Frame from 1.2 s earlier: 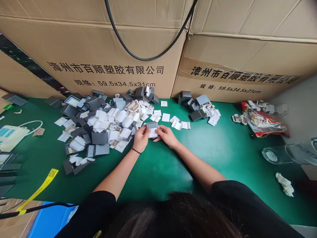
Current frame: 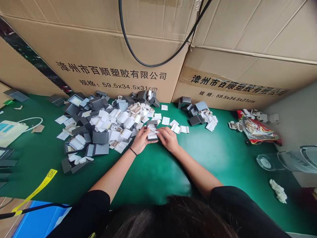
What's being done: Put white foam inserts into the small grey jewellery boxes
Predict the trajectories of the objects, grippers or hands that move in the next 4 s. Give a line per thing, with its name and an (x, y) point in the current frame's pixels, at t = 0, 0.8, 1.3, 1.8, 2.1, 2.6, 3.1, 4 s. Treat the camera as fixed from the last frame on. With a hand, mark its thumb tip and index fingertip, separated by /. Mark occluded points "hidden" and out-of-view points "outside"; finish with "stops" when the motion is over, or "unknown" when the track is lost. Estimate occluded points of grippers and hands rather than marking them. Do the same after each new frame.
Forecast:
small grey jewellery box: (153, 134) (155, 136) (155, 136) (156, 136) (155, 135) (155, 136) (158, 134) (157, 127)
left hand: (151, 129)/(151, 129) (153, 131)/(155, 129) (153, 131)/(155, 127) (153, 131)/(156, 127) (152, 131)/(156, 127) (150, 131)/(153, 126) (154, 139)/(161, 133) (153, 133)/(155, 125)
right hand: (159, 134)/(156, 131) (161, 131)/(157, 128) (163, 130)/(158, 128) (161, 131)/(158, 129) (163, 130)/(158, 128) (162, 133)/(154, 130) (155, 136)/(156, 135) (154, 135)/(154, 124)

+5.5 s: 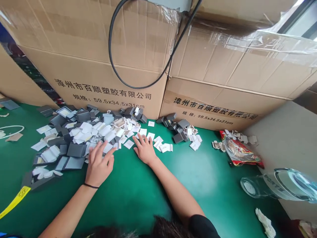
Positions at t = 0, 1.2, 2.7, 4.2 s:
small grey jewellery box: hidden (115, 144) (128, 144) (135, 155)
left hand: (113, 157)/(119, 148) (121, 148)/(114, 145) (122, 150)/(119, 143) (137, 145)/(136, 146)
right hand: (136, 148)/(134, 138) (140, 142)/(139, 143) (138, 147)/(137, 139) (149, 137)/(149, 134)

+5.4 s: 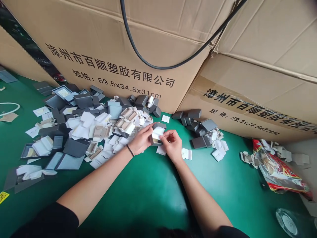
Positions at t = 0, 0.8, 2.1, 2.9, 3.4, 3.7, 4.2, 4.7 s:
small grey jewellery box: (157, 134) (158, 135) (154, 141) (155, 137) (156, 140) (157, 144) (158, 143) (156, 141)
white foam insert: (158, 133) (160, 136) (154, 141) (155, 138) (155, 140) (155, 144) (156, 143) (156, 138)
left hand: (154, 128)/(158, 124) (158, 137)/(161, 125) (154, 142)/(159, 134) (154, 137)/(160, 129) (157, 146)/(162, 132) (157, 146)/(164, 135) (157, 146)/(163, 135) (159, 144)/(162, 135)
right hand: (161, 136)/(164, 135) (162, 137)/(159, 140) (148, 156)/(151, 147) (152, 152)/(152, 142) (161, 144)/(158, 137) (161, 143)/(160, 146) (162, 141)/(162, 146) (158, 144)/(157, 139)

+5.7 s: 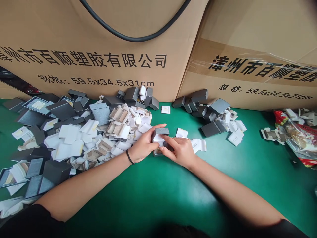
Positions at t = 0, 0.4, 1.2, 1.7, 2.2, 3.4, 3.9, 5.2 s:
small grey jewellery box: (160, 140) (159, 140) (156, 140) (154, 169) (152, 165) (154, 159) (149, 151) (153, 153)
white foam insert: (158, 140) (158, 140) (155, 136) (152, 165) (150, 161) (152, 160) (147, 151) (152, 154)
flat white foam square: hidden hidden (167, 151) (167, 151) (167, 151) (167, 151) (164, 151) (154, 149)
left hand: (162, 146)/(165, 126) (162, 146)/(166, 129) (161, 147)/(160, 128) (159, 178)/(160, 155) (156, 173)/(157, 153) (147, 151)/(158, 143) (142, 147)/(148, 140) (148, 150)/(151, 139)
right hand: (161, 148)/(161, 138) (161, 147)/(160, 137) (180, 145)/(173, 141) (173, 157)/(170, 154) (193, 146)/(187, 137) (196, 153)/(198, 142) (169, 136)/(160, 128) (161, 150)/(154, 146)

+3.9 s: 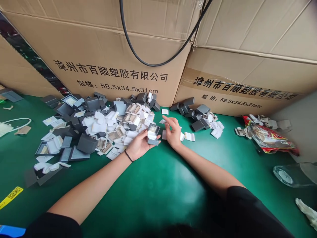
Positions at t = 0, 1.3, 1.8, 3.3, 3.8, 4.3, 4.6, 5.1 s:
small grey jewellery box: (154, 135) (157, 136) (156, 137) (155, 137) (155, 137) (154, 136) (152, 138) (152, 142)
white foam insert: (152, 135) (156, 137) (155, 137) (153, 140) (153, 138) (154, 136) (152, 138) (152, 142)
flat white foam square: (164, 134) (157, 132) (157, 132) (154, 134) (154, 134) (154, 133) (152, 134) (153, 137)
left hand: (149, 131)/(153, 127) (153, 132)/(155, 127) (153, 133)/(156, 129) (152, 135)/(153, 126) (152, 134)/(154, 126) (154, 144)/(155, 126) (154, 147)/(155, 131) (153, 151)/(158, 134)
right hand: (168, 123)/(162, 118) (163, 132)/(157, 129) (162, 132)/(158, 133) (159, 142)/(156, 143) (159, 145)/(152, 143) (161, 144)/(151, 143) (160, 143)/(152, 142) (168, 144)/(158, 134)

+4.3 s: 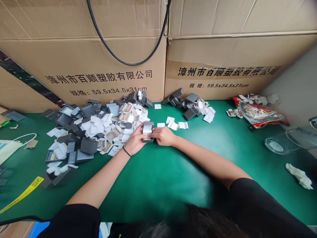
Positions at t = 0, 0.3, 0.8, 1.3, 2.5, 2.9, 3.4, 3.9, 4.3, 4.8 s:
small grey jewellery box: (148, 132) (146, 133) (146, 136) (147, 136) (127, 124) (137, 135) (142, 142) (141, 139) (141, 139) (138, 140)
white foam insert: (147, 132) (145, 133) (146, 137) hidden (128, 125) (137, 134) (142, 142) (141, 139) (141, 139) (138, 139)
flat white foam square: (147, 128) (145, 130) (147, 133) (148, 133) (127, 119) (136, 129) (142, 137) (141, 134) (140, 134) (137, 135)
white foam insert: hidden hidden hidden hidden hidden hidden hidden (138, 119) (149, 117) (154, 130)
left hand: (148, 138)/(148, 122) (148, 141)/(148, 126) (148, 145)/(151, 129) (149, 145)/(151, 130) (127, 126)/(132, 114) (133, 131)/(140, 124) (136, 134)/(143, 132) (136, 134)/(143, 131) (136, 134)/(143, 131) (132, 132)/(142, 130)
right hand: (156, 138)/(147, 139) (155, 137)/(147, 138) (161, 136)/(150, 128) (162, 127)/(158, 117) (132, 161)/(126, 158) (154, 128)/(150, 127) (139, 125)/(142, 121) (137, 119)/(138, 121) (150, 115)/(150, 117) (157, 128)/(152, 128)

